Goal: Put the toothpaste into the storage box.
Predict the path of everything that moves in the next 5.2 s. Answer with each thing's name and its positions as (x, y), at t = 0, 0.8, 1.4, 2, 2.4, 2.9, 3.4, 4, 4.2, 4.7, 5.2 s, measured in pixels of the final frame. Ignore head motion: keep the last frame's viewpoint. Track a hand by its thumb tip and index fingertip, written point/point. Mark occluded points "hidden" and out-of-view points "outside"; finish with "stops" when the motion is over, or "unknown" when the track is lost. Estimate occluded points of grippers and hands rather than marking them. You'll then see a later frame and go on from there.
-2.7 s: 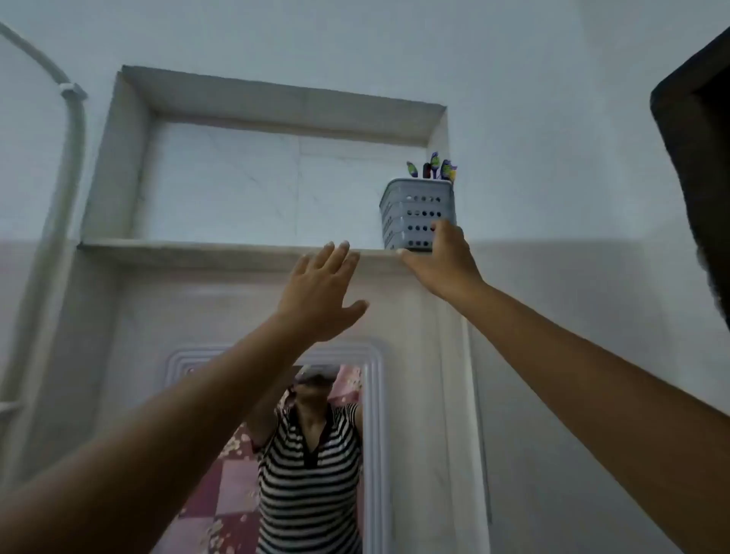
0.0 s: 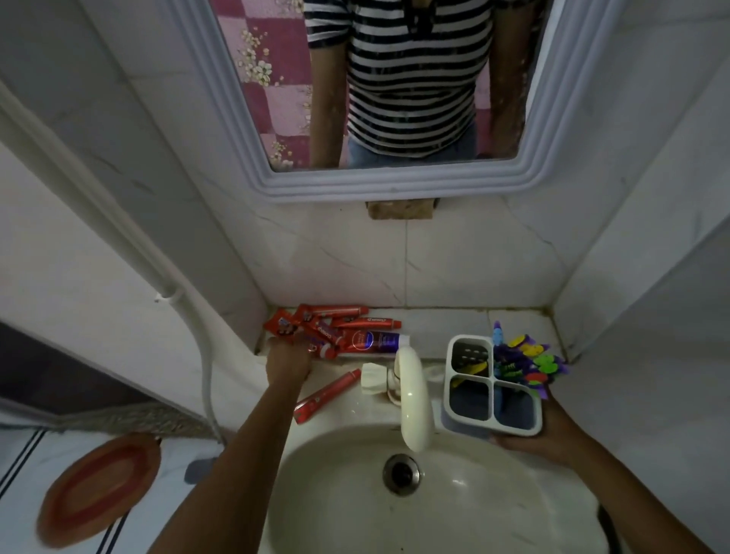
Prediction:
gray perforated storage box: (492, 391) (486, 392) (483, 394) (482, 391) (484, 392) (479, 391) stops
wide red toothpaste tube: (294, 328) (291, 313) (472, 345) (471, 346) (466, 354) (463, 352) (459, 354) (455, 356) (460, 352) (460, 352) hidden
red and purple toothpaste tube with white cap: (367, 342) (367, 342) hidden hidden (378, 341) (385, 271) (462, 396) (451, 393) stops
slim red toothpaste tube: (326, 395) (326, 395) (326, 395) (326, 395) (326, 395) (326, 395) (326, 395) (326, 395) (336, 393) (325, 347) (472, 366)
left hand: (302, 334)/(298, 350) (298, 332)/(293, 324) (460, 339)/(458, 331) (466, 345)/(462, 319) (386, 349)/(389, 329) (394, 290)/(391, 267) (460, 398)/(456, 368) (382, 332)/(388, 320) (331, 395)/(324, 385) (319, 358)/(308, 360) (455, 342)/(465, 334)
right hand: (496, 443)/(498, 396) (497, 448)/(505, 382) (488, 445)/(512, 365) (490, 443)/(503, 371) (485, 444)/(501, 374) (487, 442)/(503, 371) (485, 443)/(503, 367) (480, 445)/(489, 375) (486, 444)/(495, 375) (486, 443)/(495, 374) (487, 441)/(499, 369)

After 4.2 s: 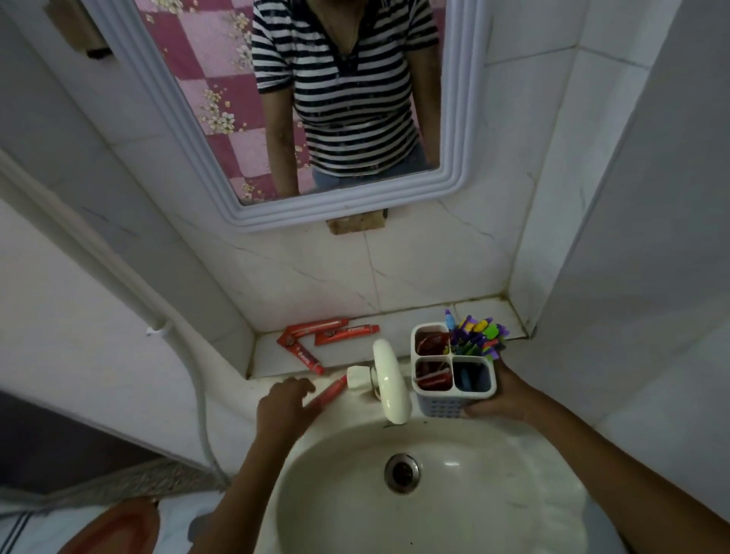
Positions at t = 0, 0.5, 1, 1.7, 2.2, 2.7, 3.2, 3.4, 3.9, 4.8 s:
slim red toothpaste tube: (325, 396) (307, 351) (428, 337) (439, 339) (431, 331) (432, 331) (430, 331) hidden hidden hidden
small red toothpaste tube: (300, 353) (300, 353) (300, 353) (300, 353) (306, 363) (303, 359) (390, 304) (409, 305) (426, 357) (423, 355)
left hand: (321, 401)/(313, 394) (304, 365)/(294, 368) (416, 325)/(424, 317) (426, 326)/(433, 307) (315, 332)/(308, 336) (319, 355)/(309, 360) (400, 333)/(395, 306) (434, 328)/(434, 300) (430, 347)/(438, 345) (346, 344)/(351, 327)

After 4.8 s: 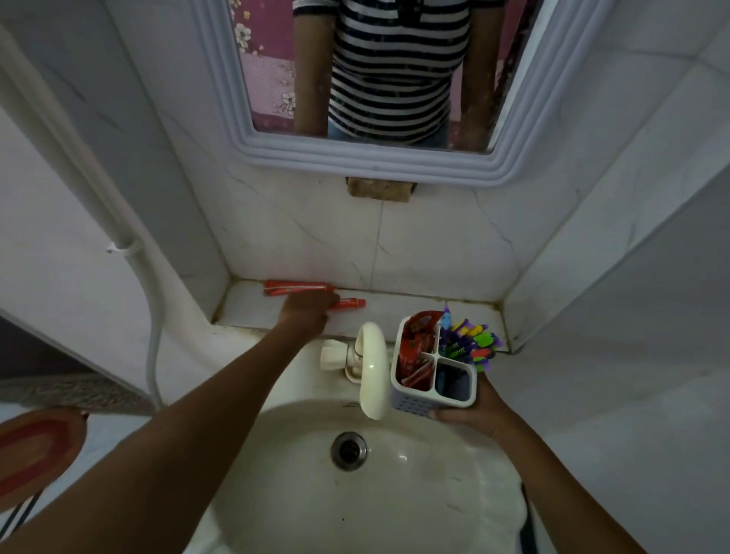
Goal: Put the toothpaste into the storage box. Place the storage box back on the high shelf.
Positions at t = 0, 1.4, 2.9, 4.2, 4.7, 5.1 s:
small red toothpaste tube: (336, 303) (425, 371) (416, 370) hidden hidden hidden
slim red toothpaste tube: (298, 287) (298, 287) (424, 306) hidden hidden hidden
left hand: (328, 314)/(337, 298) (437, 381)/(436, 334) (423, 313)/(427, 290) unknown

